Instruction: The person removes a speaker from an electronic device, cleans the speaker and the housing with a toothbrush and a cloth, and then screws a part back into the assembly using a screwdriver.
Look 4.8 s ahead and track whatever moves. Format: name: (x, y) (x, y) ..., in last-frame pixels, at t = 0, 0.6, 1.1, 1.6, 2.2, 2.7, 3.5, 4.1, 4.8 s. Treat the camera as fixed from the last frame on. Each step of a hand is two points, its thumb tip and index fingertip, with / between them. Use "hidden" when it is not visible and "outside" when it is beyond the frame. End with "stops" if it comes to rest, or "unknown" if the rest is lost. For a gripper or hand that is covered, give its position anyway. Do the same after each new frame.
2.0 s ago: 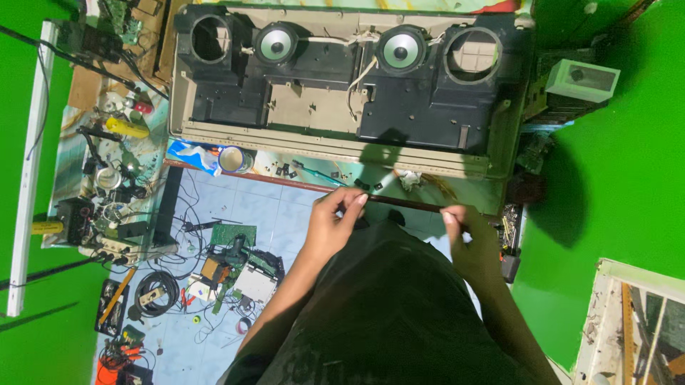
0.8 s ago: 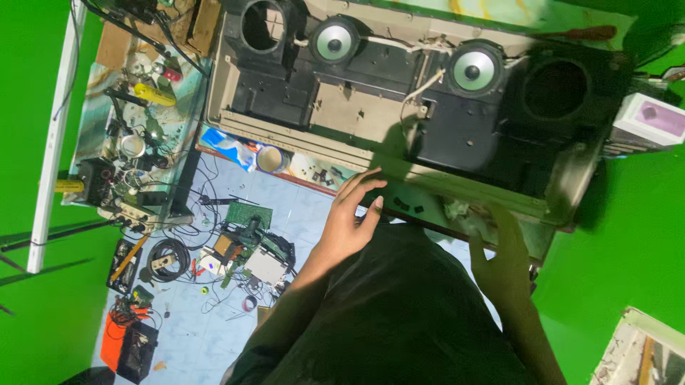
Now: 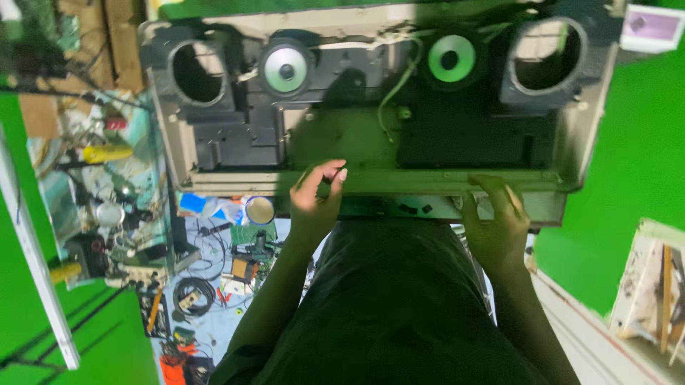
small metal screw: (346, 167) hidden hidden (348, 286) outside outside outside (27, 329) (13, 260)
left hand: (342, 173)/(340, 163) (380, 177)/(372, 177) (375, 197)/(372, 192) (343, 290)/(342, 283) outside outside outside outside (16, 271)/(11, 258)
right hand: (469, 196)/(474, 179) (511, 200)/(521, 199) (529, 216)/(529, 217) (507, 270)/(499, 260) (362, 333)/(361, 326) (236, 358)/(238, 351) (124, 305)/(112, 300) (60, 293)/(41, 280) (75, 289)/(67, 278)

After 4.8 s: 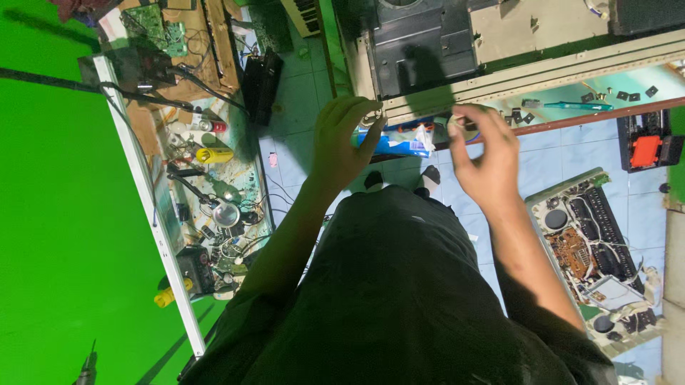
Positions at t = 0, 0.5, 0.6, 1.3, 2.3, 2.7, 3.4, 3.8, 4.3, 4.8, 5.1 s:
orange and black screwdriver: (426, 126) (396, 137) (395, 136) (392, 133) (424, 148) (435, 149) (556, 105) (608, 81) (615, 70) (581, 81) (575, 90)
small metal screw: (381, 109) hidden hidden hidden (325, 140) (345, 138) hidden hidden (511, 47) (499, 46) (491, 62)
left hand: (382, 122)/(376, 108) (346, 151)/(342, 141) (344, 149)/(342, 142) (333, 149)/(336, 145) (319, 148)/(323, 140) (332, 149)/(340, 138) (452, 111)/(464, 92) (471, 93)/(466, 84) (459, 87)/(452, 65) (454, 89)/(451, 69) (449, 91)/(446, 68)
right hand: (455, 129)/(457, 110) (395, 155)/(392, 139) (397, 154)/(396, 144) (392, 151)/(388, 133) (422, 152)/(422, 141) (435, 152)/(434, 142) (576, 100)/(569, 92) (633, 70)/(621, 64) (632, 58)/(636, 51) (585, 72)/(596, 64) (577, 80)/(585, 75)

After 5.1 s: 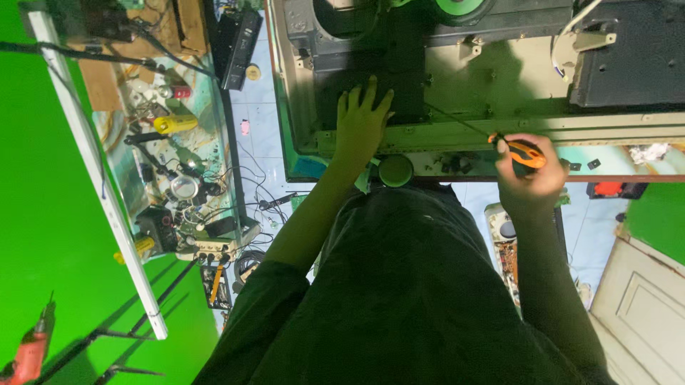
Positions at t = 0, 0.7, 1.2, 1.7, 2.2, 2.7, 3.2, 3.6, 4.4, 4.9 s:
orange and black screwdriver: (508, 145) (495, 156) (490, 154) (495, 150) (484, 121) (477, 108) (465, 109) (459, 105) (452, 116) (466, 120)
left hand: (392, 113)/(391, 88) (398, 121)/(409, 93) (398, 119)/(411, 92) (399, 117)/(411, 92) (400, 117)/(413, 93) (402, 113)/(415, 94) (407, 119)/(416, 93) (433, 117)/(441, 112) (432, 123)/(434, 121) (439, 125)/(440, 125)
right hand: (501, 146)/(511, 142) (484, 155)/(496, 152) (484, 155)/(495, 150) (488, 154)/(503, 143) (478, 119)/(508, 118) (471, 102)/(493, 109) (454, 104)/(478, 110) (444, 100)/(471, 97) (445, 128)/(450, 93) (455, 124)/(476, 118)

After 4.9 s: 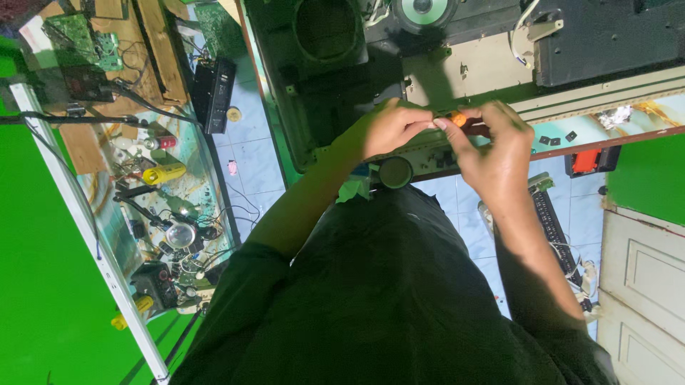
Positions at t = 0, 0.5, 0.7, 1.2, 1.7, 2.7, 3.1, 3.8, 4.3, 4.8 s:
orange and black screwdriver: (453, 119) (446, 114) (450, 116) (443, 114) (453, 118) (442, 122) (445, 116) (456, 116) (462, 114) (478, 112)
left hand: (428, 128)/(428, 128) (430, 126)/(431, 124) (432, 124)/(439, 119) (429, 124)/(435, 120) (432, 125)/(433, 118) (426, 127)/(427, 120) (426, 127)/(427, 122) (432, 126)/(441, 118) (431, 124)/(434, 113) (405, 119)/(413, 102)
right hand: (443, 123)/(462, 115) (450, 133)/(449, 102) (444, 118)/(456, 94) (449, 121)/(446, 99) (439, 120)/(457, 115) (439, 128)/(446, 106) (441, 122)/(449, 80) (457, 124)/(470, 87) (452, 118)/(472, 92) (470, 114)/(484, 102)

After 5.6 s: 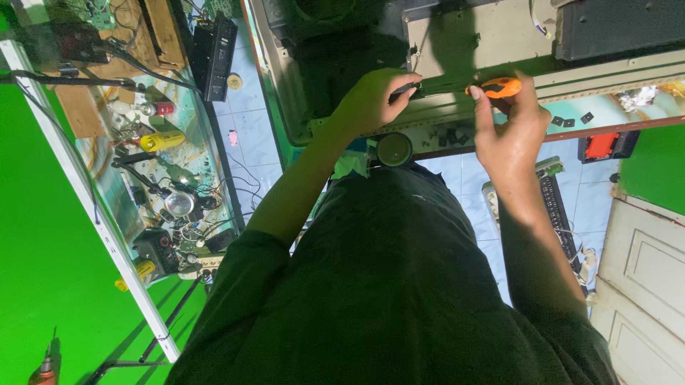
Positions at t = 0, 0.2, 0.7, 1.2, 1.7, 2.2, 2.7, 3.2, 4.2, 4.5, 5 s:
orange and black screwdriver: (488, 89) (488, 86) (485, 87) (483, 91) (464, 97) (476, 96) (479, 94) (467, 99) (465, 113) (475, 109) (465, 113)
left hand: (412, 93)/(418, 77) (414, 92)/(421, 78) (408, 87)/(414, 73) (403, 96)/(409, 83) (403, 98)/(407, 89) stops
right hand: (477, 90)/(495, 76) (477, 89)/(493, 79) (476, 88)/(495, 71) (476, 95)/(494, 76) (458, 101)/(477, 79) (469, 98)/(489, 77) (470, 98)/(489, 78) (460, 103)/(482, 81) (461, 116)/(478, 96) (468, 111)/(488, 95) (462, 114)/(480, 94)

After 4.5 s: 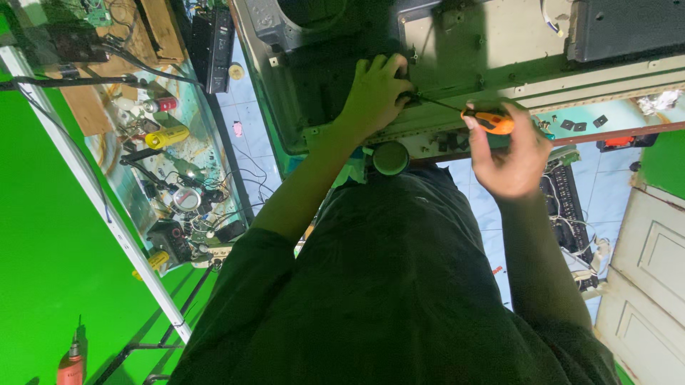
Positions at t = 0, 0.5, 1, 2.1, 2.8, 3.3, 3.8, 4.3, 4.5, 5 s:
orange and black screwdriver: (481, 119) (471, 121) (473, 120) (472, 116) (475, 115) (486, 124) (480, 119) (493, 119) (498, 117) (521, 107)
right hand: (473, 120)/(494, 104) (467, 122)/(487, 102) (465, 121)/(487, 101) (464, 117)/(485, 98) (468, 116)/(489, 97) (478, 123)/(500, 108) (471, 120)/(492, 105) (483, 119)/(505, 106) (489, 116)/(512, 100) (512, 104)/(527, 100)

